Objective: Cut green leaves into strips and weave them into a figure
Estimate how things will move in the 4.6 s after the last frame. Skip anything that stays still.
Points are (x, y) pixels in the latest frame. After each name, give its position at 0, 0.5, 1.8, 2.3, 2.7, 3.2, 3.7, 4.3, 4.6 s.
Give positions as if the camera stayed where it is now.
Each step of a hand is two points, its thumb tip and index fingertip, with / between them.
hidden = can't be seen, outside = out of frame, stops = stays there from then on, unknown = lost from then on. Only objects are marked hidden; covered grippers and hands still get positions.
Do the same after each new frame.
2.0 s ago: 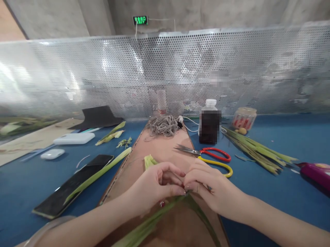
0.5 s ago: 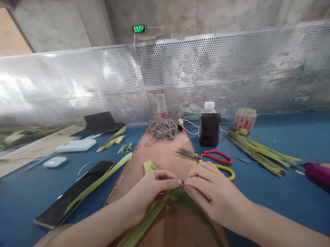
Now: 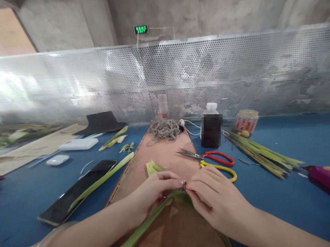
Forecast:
bundle of green leaf strips: (162, 207) (165, 206) (177, 200) (175, 204) (169, 208) (170, 209) (170, 212) (169, 214) (169, 214)
left hand: (186, 184)/(183, 184) (187, 181)/(184, 186) (188, 188)/(188, 191) (188, 189)/(188, 191) (189, 186)/(188, 189) (189, 187)/(190, 190) (191, 186)/(191, 190) (190, 186)/(189, 189) (190, 186)/(189, 189)
right hand: (192, 188)/(189, 194) (189, 186)/(193, 192) (194, 190)/(191, 192) (190, 193)/(194, 200) (191, 191)/(194, 199) (192, 190)/(195, 196) (194, 193)/(198, 196) (195, 192)/(196, 196) (195, 193)/(195, 196)

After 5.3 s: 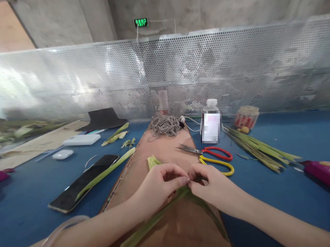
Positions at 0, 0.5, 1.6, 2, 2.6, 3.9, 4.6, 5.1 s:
bundle of green leaf strips: (168, 207) (167, 206) (165, 202) (165, 200) (167, 199) (182, 182) (187, 185) (189, 172)
short piece of gray string: hidden hidden (187, 177) (187, 176) (186, 176) (190, 176) (192, 178) (190, 171)
left hand: (190, 179)/(189, 181) (189, 179)/(189, 180) (189, 176)/(187, 178) (189, 176)/(185, 175) (187, 174)/(185, 174) (180, 179)/(184, 171) (182, 193)/(190, 189) (181, 182)/(183, 181)
right hand: (193, 185)/(195, 186) (190, 182)/(193, 186) (188, 179)/(192, 183) (187, 179)/(187, 181) (189, 177)/(190, 179) (196, 170)/(195, 173) (198, 174)/(199, 176) (201, 170)/(200, 174)

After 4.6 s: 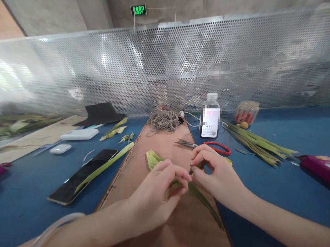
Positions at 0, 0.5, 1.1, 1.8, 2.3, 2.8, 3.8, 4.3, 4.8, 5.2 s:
bundle of green leaf strips: (186, 178) (187, 166) (180, 165) (176, 162) (170, 158) (168, 155) (172, 156) (176, 160) (176, 163) (177, 165)
short piece of gray string: (191, 172) (188, 165) (185, 168) (187, 169) (182, 162) (180, 163) (181, 165) (184, 169) (185, 173) (186, 176)
left hand: (180, 187)/(188, 182) (180, 175)/(181, 174) (177, 156)/(191, 174) (186, 168)/(190, 175) (182, 162)/(185, 168) (180, 163)/(181, 172) (181, 164)/(182, 170) (180, 170)/(181, 177) (179, 176)/(179, 183) (178, 181)/(176, 191)
right hand: (196, 167)/(197, 170) (200, 164)/(199, 167) (193, 174)/(189, 181) (197, 173)/(193, 178) (190, 166)/(187, 163) (187, 169)/(182, 163) (188, 169)/(184, 170) (192, 167)/(189, 173) (194, 170)/(193, 180) (195, 173)/(200, 189)

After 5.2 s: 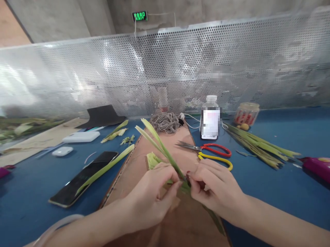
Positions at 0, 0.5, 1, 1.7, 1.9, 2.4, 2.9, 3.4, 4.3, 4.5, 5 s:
bundle of green leaf strips: (176, 167) (179, 168) (181, 173) (191, 175) (194, 178) (163, 167) (162, 168) (181, 161) (177, 144) (178, 146) (177, 148)
short piece of gray string: (185, 178) (183, 172) (182, 172) (193, 174) (198, 180) (200, 178) (198, 177) (195, 158) (183, 136) (184, 138) (183, 139)
left hand: (177, 184)/(176, 193) (175, 171)/(180, 179) (175, 171)/(178, 176) (193, 173)/(191, 178) (196, 175)/(195, 181) (191, 173)/(192, 180) (193, 174)/(197, 180) (189, 158)/(190, 164) (183, 135)/(183, 132) (182, 136)/(183, 133) (183, 138)/(182, 135)
right hand: (194, 175)/(199, 191) (193, 172)/(188, 176) (192, 173)/(190, 180) (200, 175)/(198, 176) (206, 191)/(201, 188) unknown

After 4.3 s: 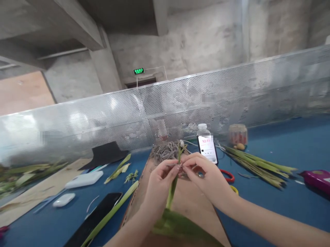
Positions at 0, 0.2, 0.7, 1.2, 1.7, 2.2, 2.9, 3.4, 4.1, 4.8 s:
bundle of green leaf strips: (176, 175) (177, 177) (176, 179) (179, 179) (179, 180) (181, 178) (184, 175) (188, 173) (187, 172) (182, 171)
short piece of gray string: (180, 167) (181, 168) (180, 170) (183, 170) (184, 170) (184, 170) (184, 170) (187, 173) (186, 174) (183, 174)
left hand: (179, 166)/(179, 162) (179, 167)/(180, 164) (180, 169)/(179, 165) (182, 171)/(182, 168) (182, 171)/(182, 168) (183, 172)/(182, 167) (180, 179)/(186, 174) (183, 177)/(188, 168) (179, 172)/(182, 172) (176, 169)/(175, 171)
right hand: (185, 167)/(183, 170) (187, 169)/(185, 172) (185, 172)/(184, 172) (187, 173)/(187, 174) (189, 171)/(186, 177) (189, 171)/(189, 183) (187, 168)/(190, 182) (185, 174)/(187, 188) (190, 179)/(190, 183) (187, 177)/(191, 185)

